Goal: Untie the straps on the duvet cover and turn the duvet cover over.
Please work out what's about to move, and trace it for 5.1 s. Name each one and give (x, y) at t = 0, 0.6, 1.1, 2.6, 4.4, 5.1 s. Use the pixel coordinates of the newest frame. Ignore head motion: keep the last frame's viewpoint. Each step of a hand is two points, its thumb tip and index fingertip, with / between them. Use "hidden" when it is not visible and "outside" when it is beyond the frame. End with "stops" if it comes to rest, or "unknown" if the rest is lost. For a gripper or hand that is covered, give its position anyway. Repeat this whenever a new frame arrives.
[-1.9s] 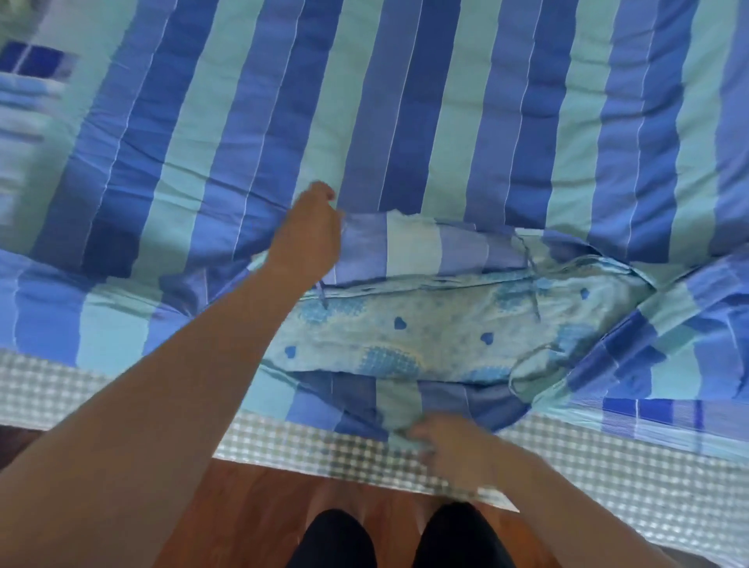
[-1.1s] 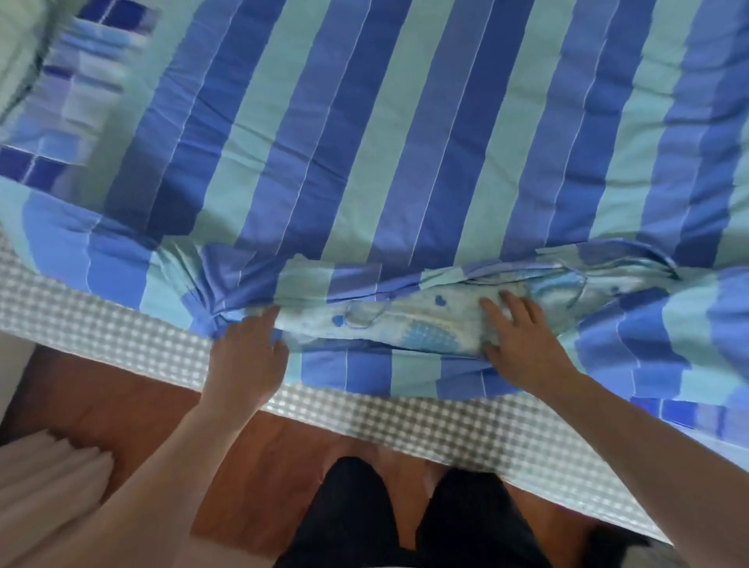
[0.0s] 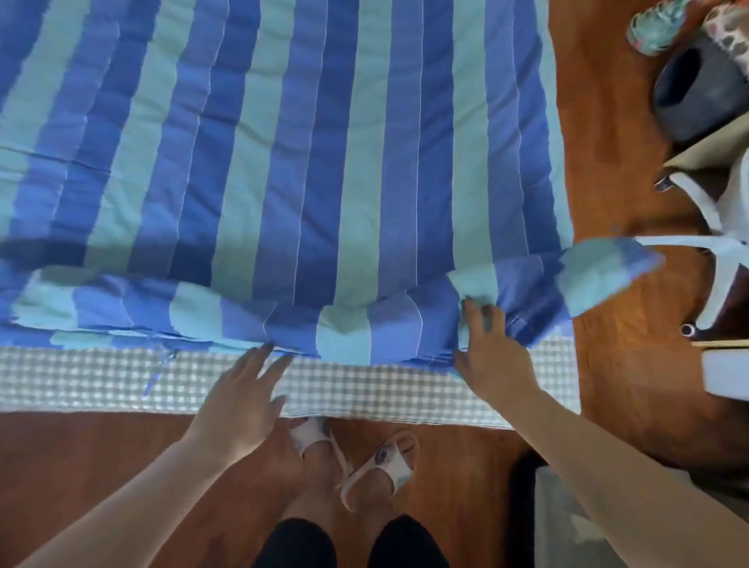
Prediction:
blue striped duvet cover: (293, 176) (324, 165) (322, 209) (257, 144) (301, 155) (257, 155)
light blue heart-patterned duvet: (246, 248) (246, 248) (246, 248) (246, 248) (246, 248) (412, 329)
left hand: (282, 399)/(286, 354) (359, 296)/(377, 263) (392, 285)/(380, 281) (295, 370)/(304, 302) (265, 385)/(268, 374) (139, 271)/(117, 273)
right hand: (456, 354)/(467, 303) (492, 344)/(496, 289) (495, 383)/(482, 360) (464, 305)/(453, 286) (371, 272)/(377, 265) (271, 313)/(262, 310)

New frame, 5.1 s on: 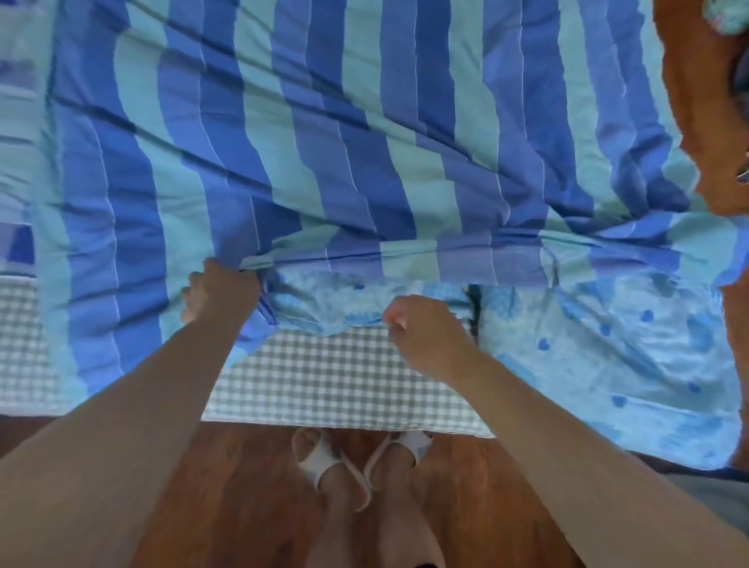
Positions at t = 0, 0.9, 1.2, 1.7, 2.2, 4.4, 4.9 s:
blue striped duvet cover: (369, 146) (401, 149) (403, 156) (402, 173) (401, 170) (332, 133) (332, 133)
light blue heart-patterned duvet: (573, 345) (552, 318) (495, 343) (455, 348) (439, 355) (264, 333) (299, 348)
left hand: (245, 274)/(219, 276) (168, 354)/(113, 340) (205, 353)/(197, 357) (180, 386)/(174, 392) outside (123, 397)/(149, 381) (213, 432)/(219, 398)
right hand: (397, 322)/(384, 319) (483, 292)/(476, 280) (322, 338)/(323, 338) (275, 342)/(277, 323) (343, 286)/(330, 276) unknown

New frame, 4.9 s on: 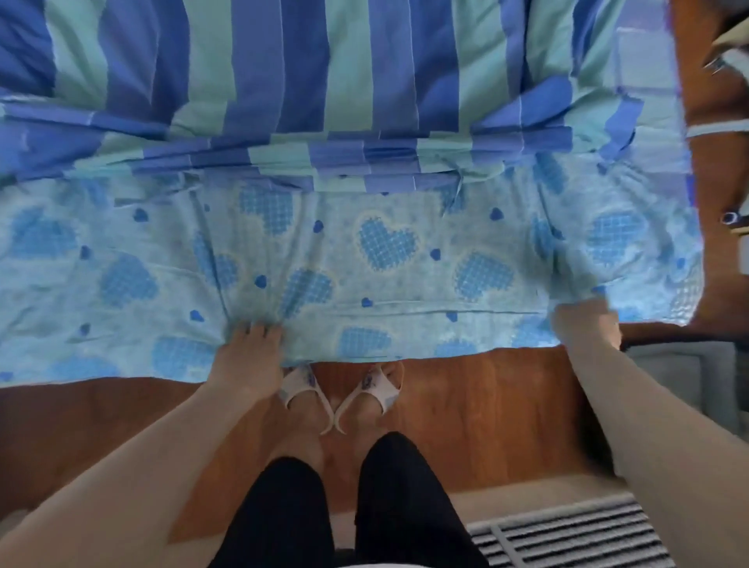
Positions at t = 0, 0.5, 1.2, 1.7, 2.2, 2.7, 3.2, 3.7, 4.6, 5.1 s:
blue striped duvet cover: (316, 82) (316, 82) (316, 82) (316, 82) (316, 82) (316, 82) (481, 7) outside outside outside
light blue heart-patterned duvet: (351, 269) (400, 268) (474, 263) (488, 255) (488, 255) (488, 255) (522, 277) (538, 232) (519, 202) (499, 216)
left hand: (278, 362)/(274, 332) (407, 354)/(415, 355) (585, 326)/(581, 322) unknown
right hand: (575, 316)/(596, 301) (645, 233)/(683, 219) (671, 221)/(666, 215) (713, 230)/(734, 226) outside outside/(726, 108) (631, 166)/(599, 139) (654, 32)/(636, 32) outside outside

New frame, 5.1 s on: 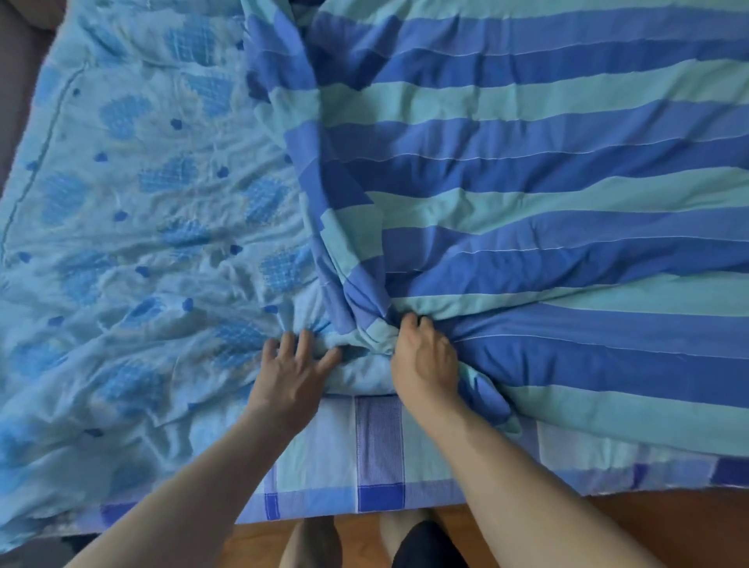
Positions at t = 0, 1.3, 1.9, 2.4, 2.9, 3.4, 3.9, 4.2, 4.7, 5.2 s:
blue striped duvet cover: (527, 205) (690, 193) (709, 134) (590, 27) stops
light blue heart-patterned duvet: (152, 252) (338, 266) (331, 266) (331, 266) (331, 266) (331, 266) (331, 266) (331, 266) (331, 266) (300, 260)
left hand: (306, 397)/(326, 359) (541, 346)/(560, 310) (552, 420)/(544, 368) outside outside outside outside outside outside (183, 25)/(210, 42)
right hand: (413, 340)/(408, 332) (628, 328)/(642, 302) (723, 323)/outside (322, 338)/(329, 294) (140, 290)/(181, 261) (3, 159)/outside outside (1, 60)/(27, 87) (156, 22)/(191, 43) (195, 77)/(237, 75)

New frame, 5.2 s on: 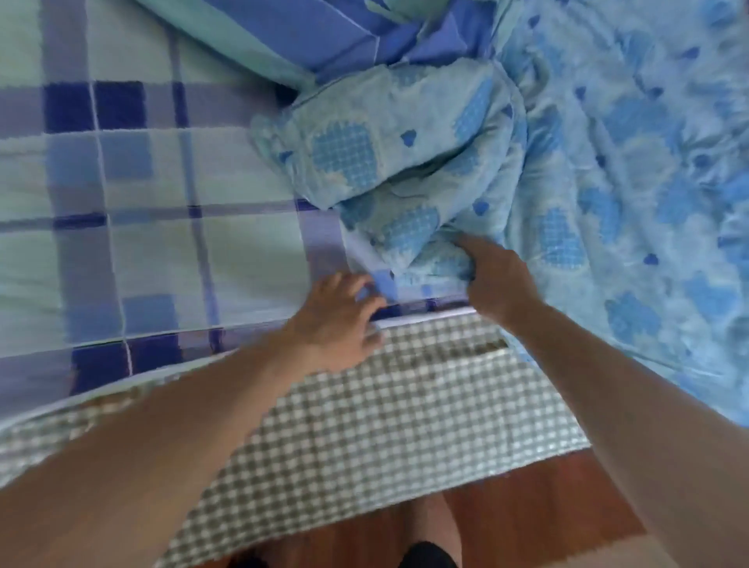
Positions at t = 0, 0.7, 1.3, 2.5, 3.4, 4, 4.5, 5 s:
blue striped duvet cover: (339, 29) (339, 29) (339, 29) outside outside outside outside outside
light blue heart-patterned duvet: (573, 182) (588, 211) (546, 276) (546, 136) (353, 79) (367, 112) outside (347, 43)
left hand: (378, 331)/(374, 305) (347, 180)/(321, 175) (228, 550)/(221, 526) outside (155, 65)/(108, 37) (146, 92)/(115, 66) outside (194, 83)/(207, 47)
right hand: (482, 275)/(453, 237) (495, 313)/(466, 300) (500, 514)/(465, 466) (403, 323)/(363, 219) outside (175, 117)/(216, 65) (275, 43)/outside (243, 78)/(236, 54)

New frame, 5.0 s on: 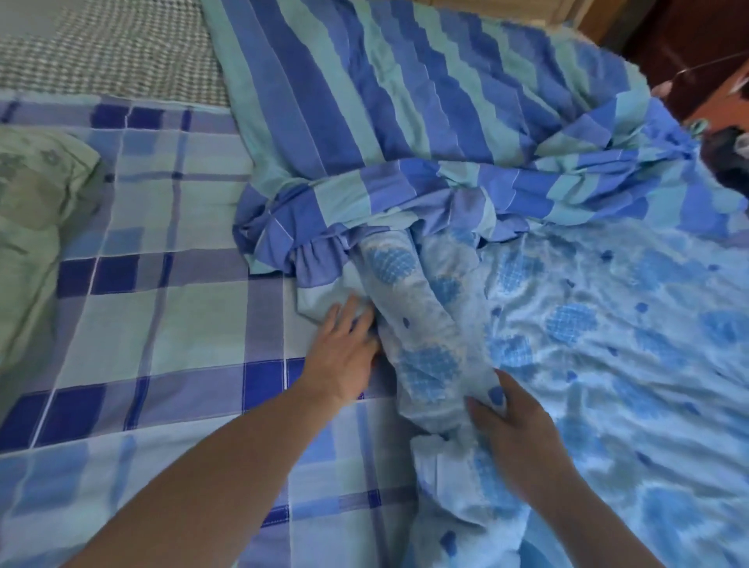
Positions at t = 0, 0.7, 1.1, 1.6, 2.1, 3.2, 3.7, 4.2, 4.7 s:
light blue heart-patterned duvet: (573, 381) (540, 379) (534, 450) (594, 508) outside outside outside outside outside
left hand: (369, 356)/(380, 323) (298, 302)/(290, 260) outside outside outside outside outside outside outside
right hand: (470, 401)/(466, 382) (347, 432)/(346, 405) outside outside outside outside outside outside outside

